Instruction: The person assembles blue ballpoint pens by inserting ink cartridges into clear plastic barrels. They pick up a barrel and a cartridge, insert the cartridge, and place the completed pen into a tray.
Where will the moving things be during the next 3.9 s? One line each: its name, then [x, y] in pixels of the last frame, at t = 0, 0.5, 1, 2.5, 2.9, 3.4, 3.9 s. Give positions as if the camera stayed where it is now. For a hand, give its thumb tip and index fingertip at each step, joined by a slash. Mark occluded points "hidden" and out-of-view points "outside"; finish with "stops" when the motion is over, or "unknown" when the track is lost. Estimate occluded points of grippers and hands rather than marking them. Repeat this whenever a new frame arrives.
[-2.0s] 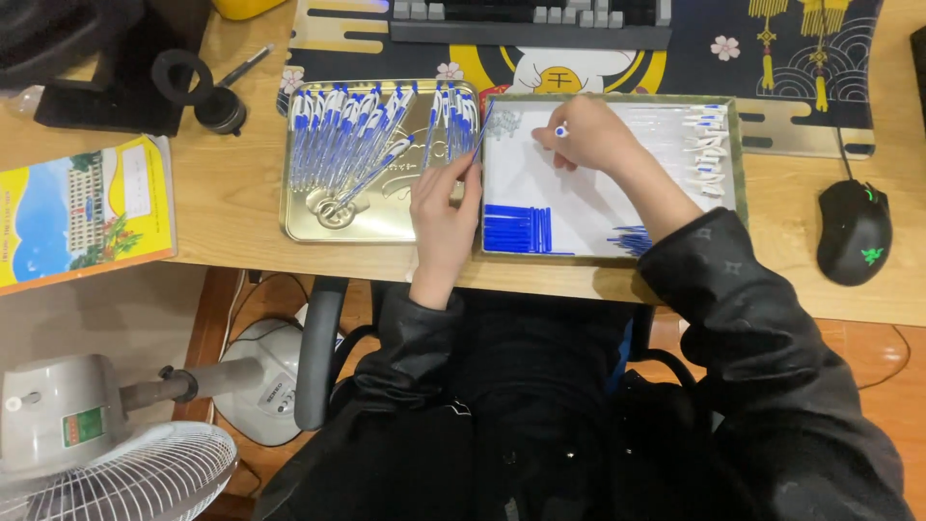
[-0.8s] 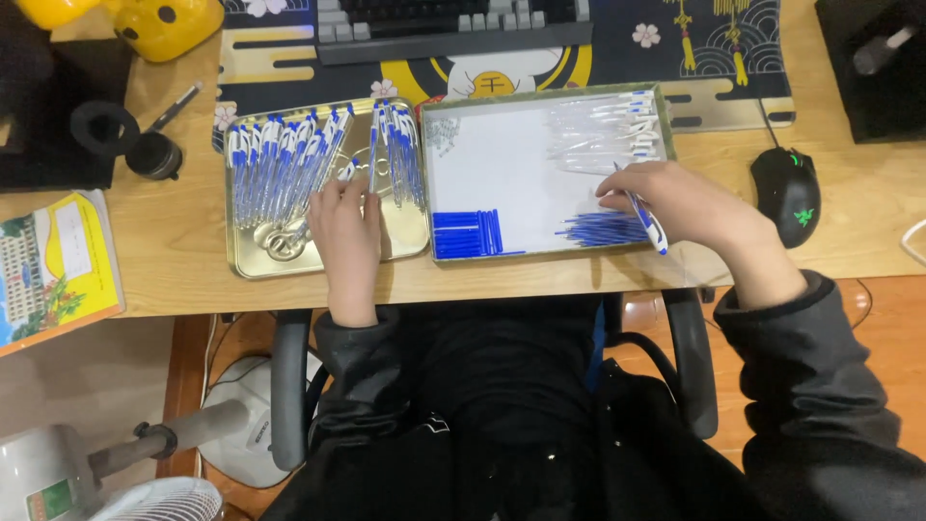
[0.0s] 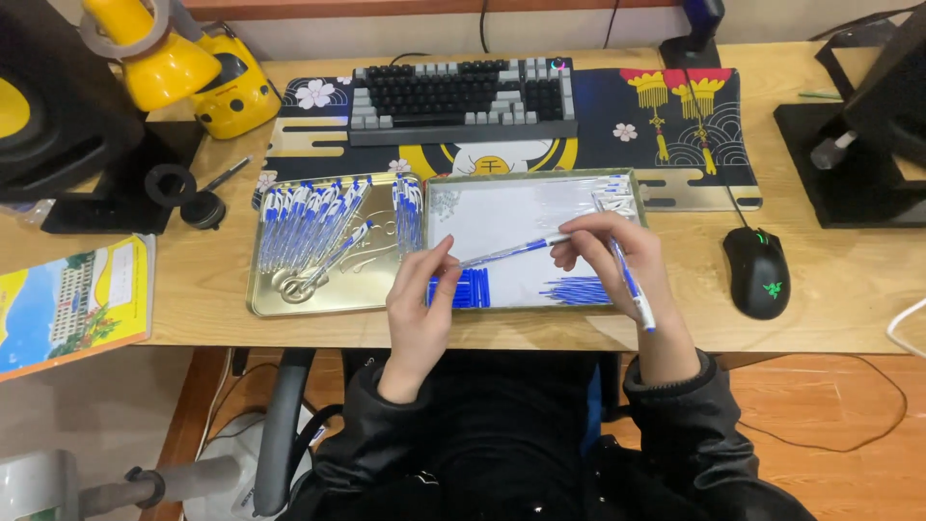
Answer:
blue and white ballpoint pen: [624, 269] [578, 305] [617, 321] [587, 305] [583, 303] [579, 315] [623, 307]
clear pen barrel with white clip: [509, 252] [520, 281] [477, 262] [506, 261] [506, 259] [501, 270] [487, 296]
short blue pen plunger: hidden hidden hidden hidden hidden [517, 268] [563, 264]
left hand: [456, 269]/[451, 238] [512, 292]/[521, 270] [464, 263]/[494, 255] [505, 259]/[488, 251] [504, 256]/[487, 248] [521, 268]/[510, 262] [509, 281]/[513, 271]
right hand: [573, 234]/[558, 226] [524, 284]/[514, 268] [565, 285]/[533, 261] [524, 268]/[519, 264] [524, 263]/[518, 261] [545, 266]/[528, 252] [590, 252]/[582, 253]

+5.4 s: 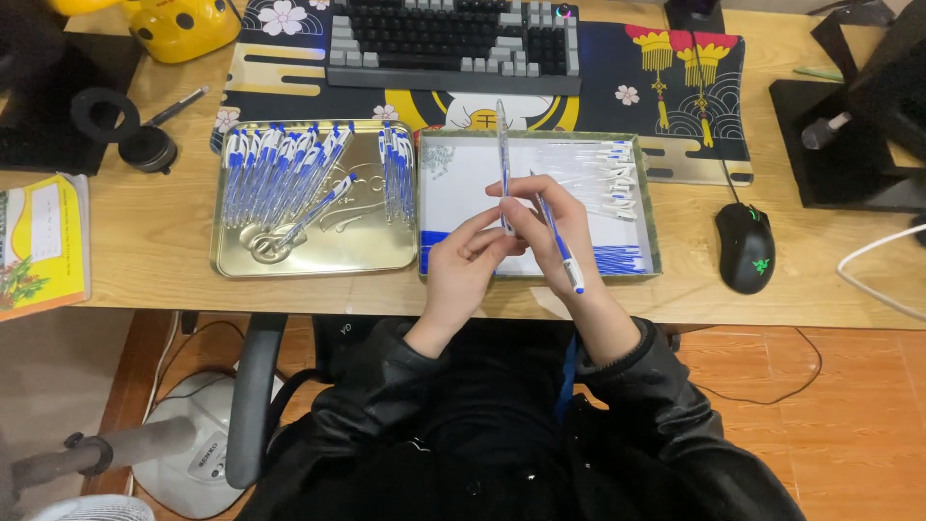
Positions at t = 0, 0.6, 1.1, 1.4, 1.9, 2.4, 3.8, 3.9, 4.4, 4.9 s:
blue and white ballpoint pen: [558, 240] [681, 176] [620, 162] [576, 188] [467, 180] [486, 189] [437, 183] [421, 169] [428, 201] [451, 164]
clear pen barrel with white clip: [503, 166] [615, 123] [598, 150] hidden hidden hidden hidden hidden hidden hidden
clear pen barrel with white clip: [320, 208] [320, 208] [320, 208] [320, 208] [320, 208] [320, 208] [320, 208] [320, 208] [340, 201] [326, 185]
thin blue ink cartridge: hidden [492, 198] [458, 190] [468, 182] [381, 175] [415, 165] hidden hidden hidden hidden
left hand: [510, 238]/[506, 205] [477, 232]/[481, 217] [449, 229]/[452, 214] [453, 220]/[453, 203] [383, 202]/[386, 189] [417, 209]/[416, 194] [351, 201]/[350, 188] [351, 201]/[348, 186] [345, 206]/[348, 185] [326, 197]/[322, 164]
right hand: [500, 199]/[498, 195] [622, 109]/[620, 106] [617, 144]/[617, 135] [521, 151]/[503, 143] [478, 186]/[465, 171] [417, 161]/[412, 150] [441, 181]/[459, 177] [427, 165]/[442, 173] [431, 194]/[439, 186] [447, 144]/[460, 145]

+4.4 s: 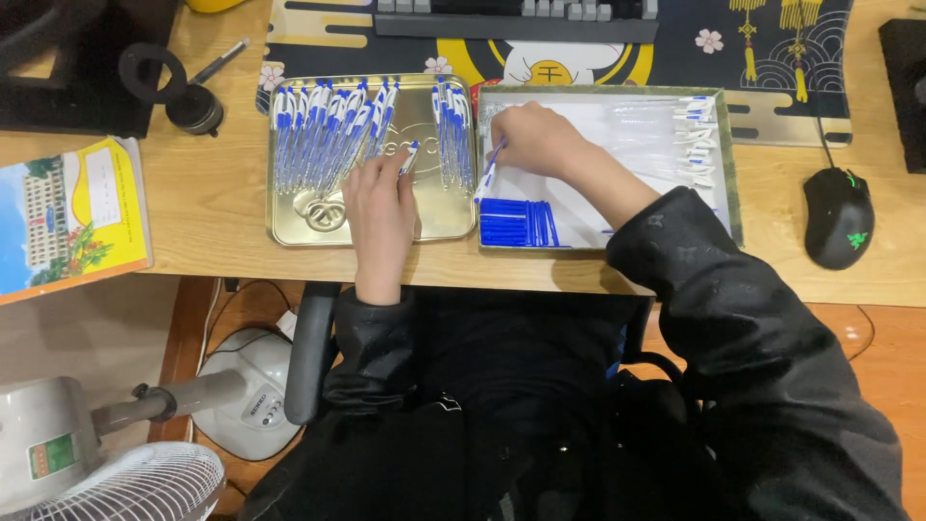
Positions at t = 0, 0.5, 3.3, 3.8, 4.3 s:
blue and white ballpoint pen: [489, 168] [516, 128] hidden hidden hidden
clear pen barrel with white clip: [399, 169] [393, 152] [702, 471] [726, 421] [752, 363]
left hand: [405, 174]/[407, 152] [389, 166]/[387, 131] [690, 471]/[699, 477] [680, 508]/[656, 491] [673, 410]/[708, 369]
right hand: [493, 161]/[501, 152] [514, 105]/[526, 106] unknown

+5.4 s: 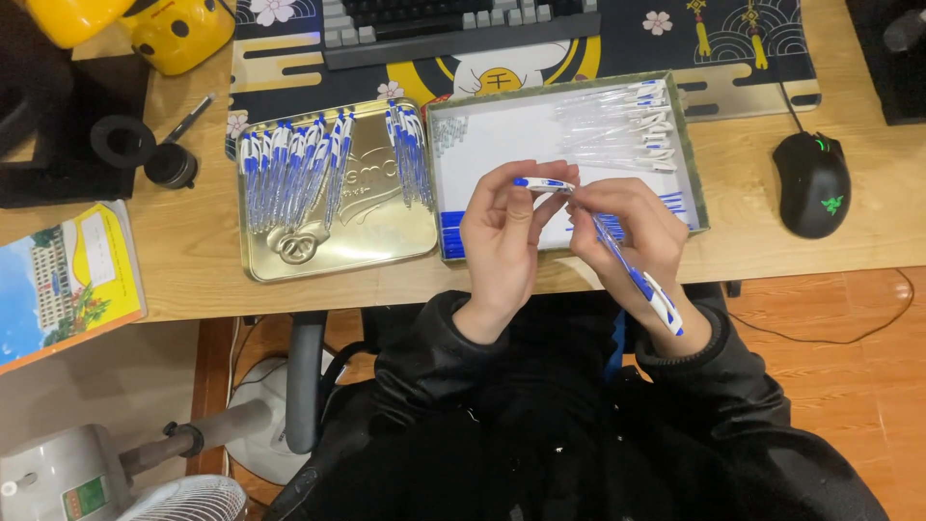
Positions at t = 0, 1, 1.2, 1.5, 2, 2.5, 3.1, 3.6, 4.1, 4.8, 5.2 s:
blue and white ballpoint pen: [631, 269] [632, 244] [648, 229] [682, 209] [676, 215] [672, 218] [623, 231] [623, 215] [682, 161] [646, 133] [605, 183]
clear pen barrel with white clip: [561, 188] [571, 188] [592, 166] [634, 143] [626, 146] [618, 149] [579, 202] [562, 159] [647, 85] [624, 157] [621, 158]
thin blue ink cartridge: hidden hidden hidden hidden hidden hidden hidden hidden [545, 167] [519, 154] [525, 163]
short blue pen plunger: hidden [517, 175] [459, 153] [507, 187] [485, 219] [483, 225] hidden hidden hidden hidden hidden
left hand: [521, 187]/[537, 165] [524, 178]/[529, 159] [434, 152]/[439, 140] [515, 186]/[520, 172] [483, 209]/[490, 206] [486, 231]/[486, 224] [536, 215]/[551, 172] [542, 194]/[552, 177] [532, 189]/[556, 172] [516, 168]/[515, 178] [520, 173]/[524, 177]
right hand: [570, 203]/[574, 197] [575, 191]/[572, 186] [590, 173]/[594, 168] [631, 146]/[638, 142] [622, 152]/[627, 145] [617, 160]/[622, 150] [569, 211]/[562, 196] [561, 169]/[563, 156] [613, 88]/[594, 76] [635, 108]/[629, 98] [545, 149]/[533, 150]

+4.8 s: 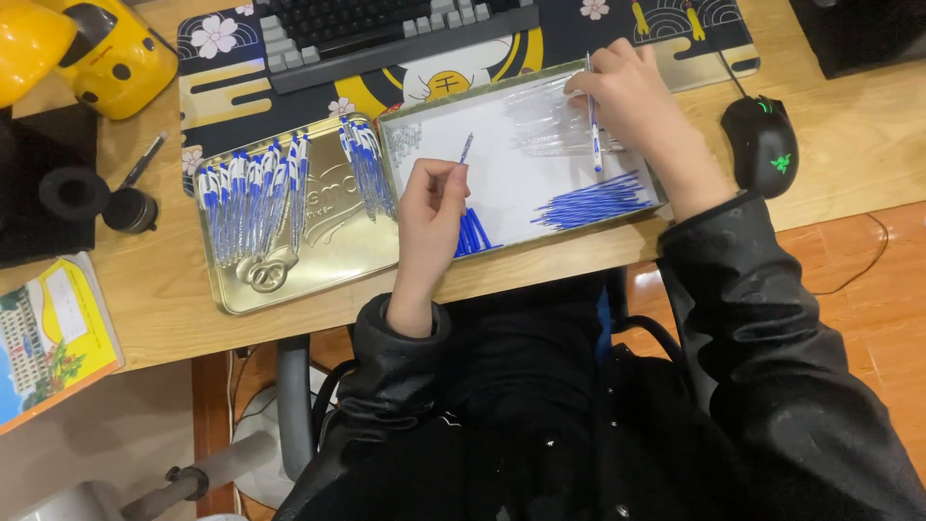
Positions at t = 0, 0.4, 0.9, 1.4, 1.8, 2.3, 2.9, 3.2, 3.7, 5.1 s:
blue and white ballpoint pen: [593, 119] [549, 174] [426, 143] [520, 176] [602, 188] [595, 193] [571, 215] [501, 241] [530, 265] [674, 336]
thin blue ink cartridge: [463, 156] [470, 165] [350, 166] [451, 156] [581, 190] [570, 193] hidden hidden hidden hidden
left hand: [461, 170]/[463, 180] [466, 175]/[472, 178] [353, 162]/[364, 170] [429, 173]/[429, 161] [467, 189]/[457, 177] [480, 204]/[473, 201] [443, 153]/[429, 158] [411, 119]/[401, 115] [395, 110]/[380, 107] [389, 372]/[387, 360]
right hand: [579, 96]/[572, 86] [485, 149]/[475, 151] [400, 144]/[423, 160] [481, 148]/[480, 145] [579, 174]/[576, 167] [571, 183]/[565, 178] [542, 203]/[534, 195] [473, 235]/[463, 215] [499, 257]/[486, 237] [643, 301]/[635, 296]

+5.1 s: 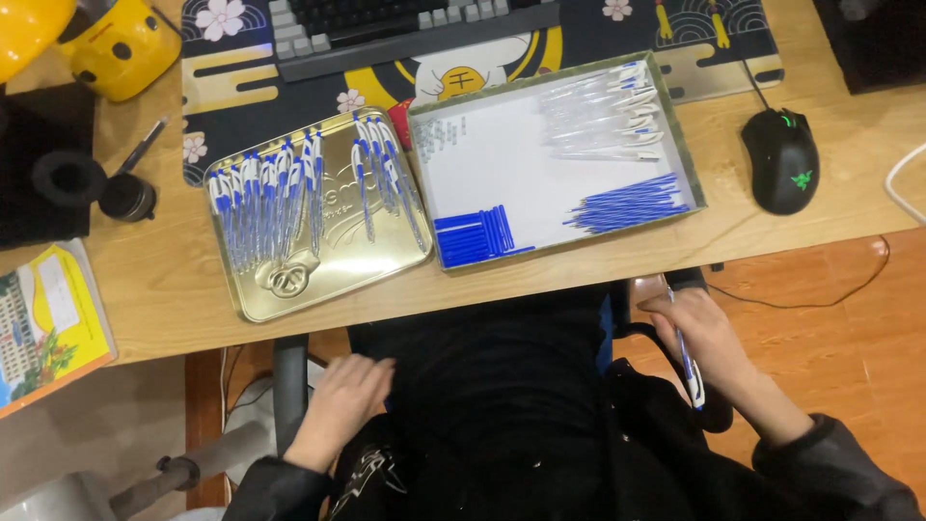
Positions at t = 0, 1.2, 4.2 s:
blue and white ballpoint pen: [684, 352] [674, 347] [742, 487]
left hand: [391, 376]/[389, 364] [309, 407]/[277, 382] unknown
right hand: [654, 315]/[646, 309] [667, 337]/[696, 296] [664, 441]/[609, 429]

